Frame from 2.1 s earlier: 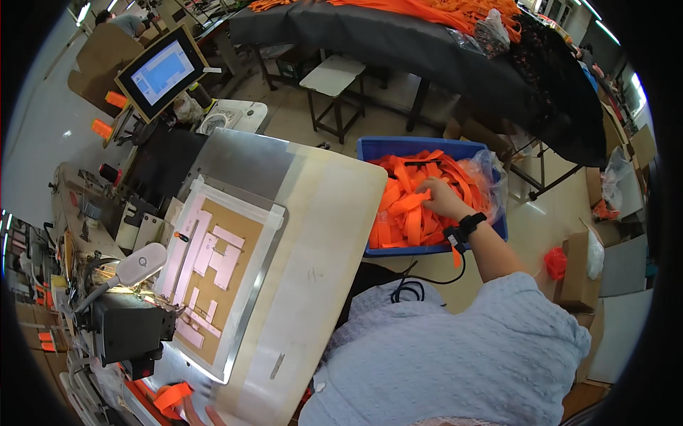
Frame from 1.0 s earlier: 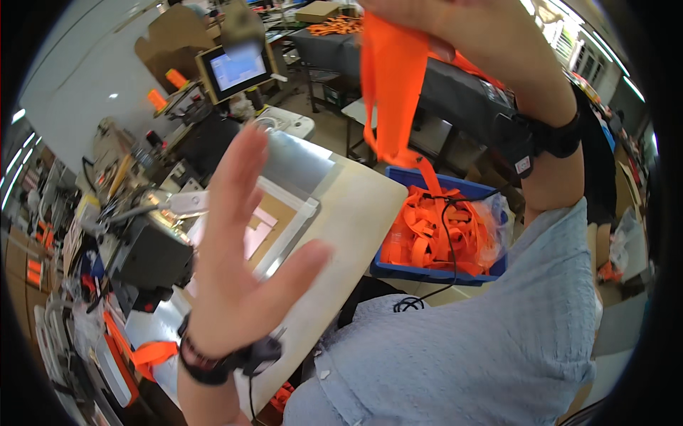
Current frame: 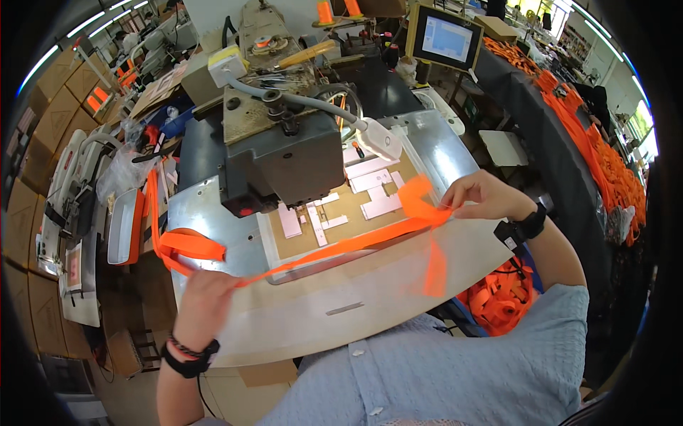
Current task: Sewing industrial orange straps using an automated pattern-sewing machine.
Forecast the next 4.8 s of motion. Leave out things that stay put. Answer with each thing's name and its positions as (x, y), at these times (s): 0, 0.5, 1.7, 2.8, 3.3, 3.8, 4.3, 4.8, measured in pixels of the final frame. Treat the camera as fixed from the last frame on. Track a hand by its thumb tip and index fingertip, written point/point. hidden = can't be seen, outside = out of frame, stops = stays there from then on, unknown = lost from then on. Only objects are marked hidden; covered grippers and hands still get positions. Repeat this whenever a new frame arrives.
orange zipper strap with black label strip: (374, 236) (391, 247) (420, 269) (422, 268) (408, 219) (413, 222) (400, 204) (407, 200)
left hand: (228, 292)/(237, 282) (341, 283)/(360, 252) (349, 255)/(333, 221) (342, 248)/(327, 218) (313, 241)/(323, 218) (306, 241)/(322, 217) stops
right hand: (456, 216)/(457, 213) (436, 213)/(435, 206) (348, 205)/(357, 192) (356, 207)/(359, 188) (392, 293)/(383, 271) (431, 273)/(429, 265) (435, 188)/(427, 178) (365, 265)/(357, 262)

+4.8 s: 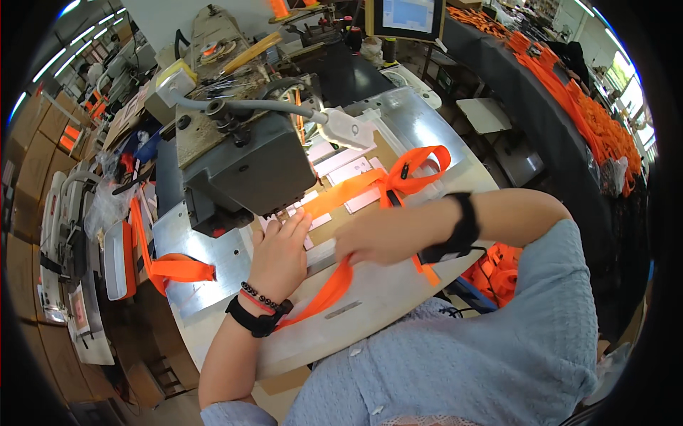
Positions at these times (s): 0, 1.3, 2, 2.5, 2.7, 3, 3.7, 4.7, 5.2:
orange zipper strap with black label strip: (390, 185) (398, 157) (355, 186) (329, 199) (333, 198) (331, 204) (322, 207) (315, 212) (355, 186)
right hand: (357, 262)/(348, 259) outside/(527, 2) (360, 175)/(362, 179) (338, 194)/(337, 182) (333, 186)/(337, 183) (334, 197)/(345, 189) (327, 204)/(332, 194) (320, 208)/(327, 200) (362, 203)/(354, 177)

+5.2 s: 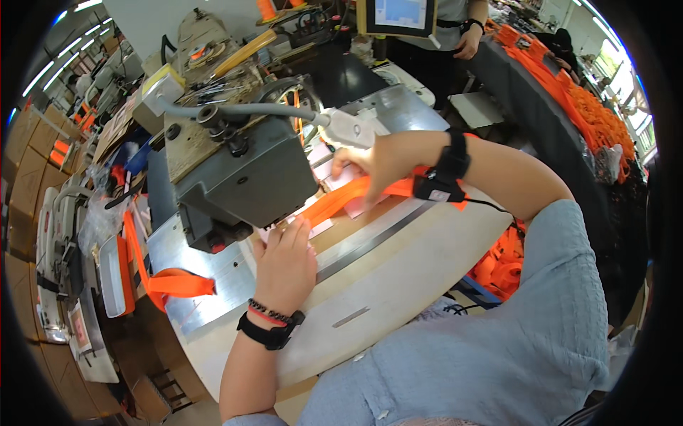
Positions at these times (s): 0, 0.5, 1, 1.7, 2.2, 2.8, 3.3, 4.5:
orange zipper strap with black label strip: (357, 189) (397, 177) (372, 168) (375, 170) (371, 164) (320, 213) (322, 223) (319, 223)
left hand: (308, 252)/(306, 223) (307, 251)/(307, 223) (308, 253)/(304, 224) (307, 250)/(307, 223) (313, 251)/(309, 223) (314, 254)/(309, 232) (311, 259)/(309, 231) (313, 265)/(306, 233)
right hand: (365, 205)/(356, 179) (473, 172)/(465, 158) (455, 135)/(450, 124) (453, 122)/(452, 111) (367, 216)/(354, 198) (322, 211)/(337, 208) (320, 217)/(337, 203) (318, 220)/(334, 204)

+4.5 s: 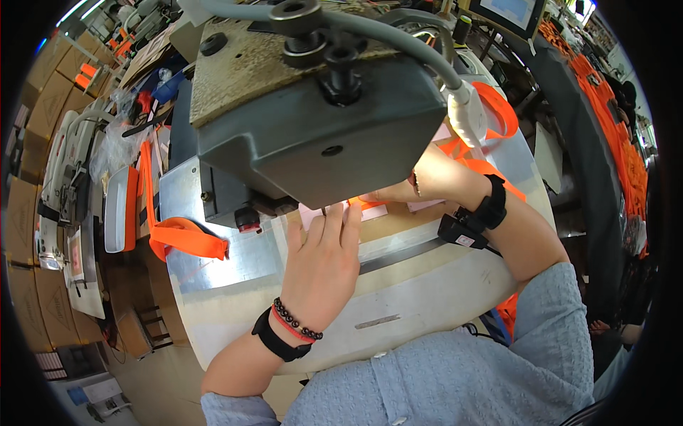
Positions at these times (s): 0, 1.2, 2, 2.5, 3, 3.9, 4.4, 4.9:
orange zipper strap with black label strip: (366, 202) (444, 163) (427, 172) (391, 189) (389, 194) (387, 191) (381, 195) (377, 199)
left hand: (348, 249)/(350, 212) (335, 241)/(346, 204) (342, 237)/(349, 202) (346, 237)/(351, 202) (349, 243)/(352, 205) (368, 235)/(372, 195) (362, 242)/(367, 213) (362, 246)/(374, 209)
right hand: (365, 199)/(386, 184) (507, 204)/(515, 183) (450, 192)/(454, 189) (413, 204)/(387, 178) (417, 202)/(385, 186) (411, 197)/(392, 181) (387, 200)/(382, 188) (368, 195)/(379, 180)

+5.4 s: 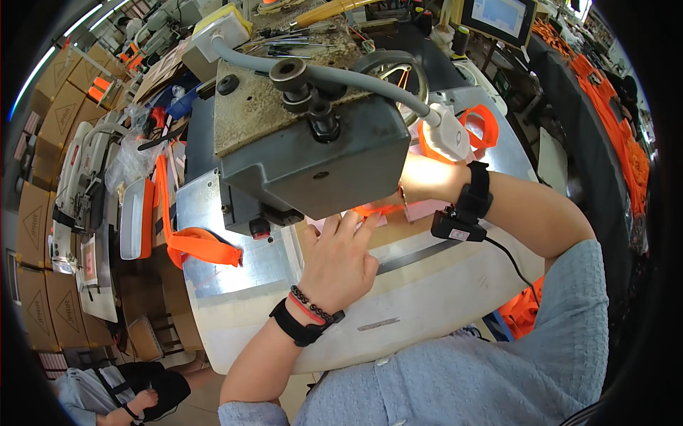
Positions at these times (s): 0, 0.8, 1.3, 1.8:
left hand: (362, 255)/(378, 215) (337, 258)/(355, 225) (322, 255)/(342, 227) (332, 253)/(353, 216)
right hand: (369, 204)/(376, 184) (372, 205)/(374, 181) (368, 214)/(358, 186) (359, 206)/(355, 174)

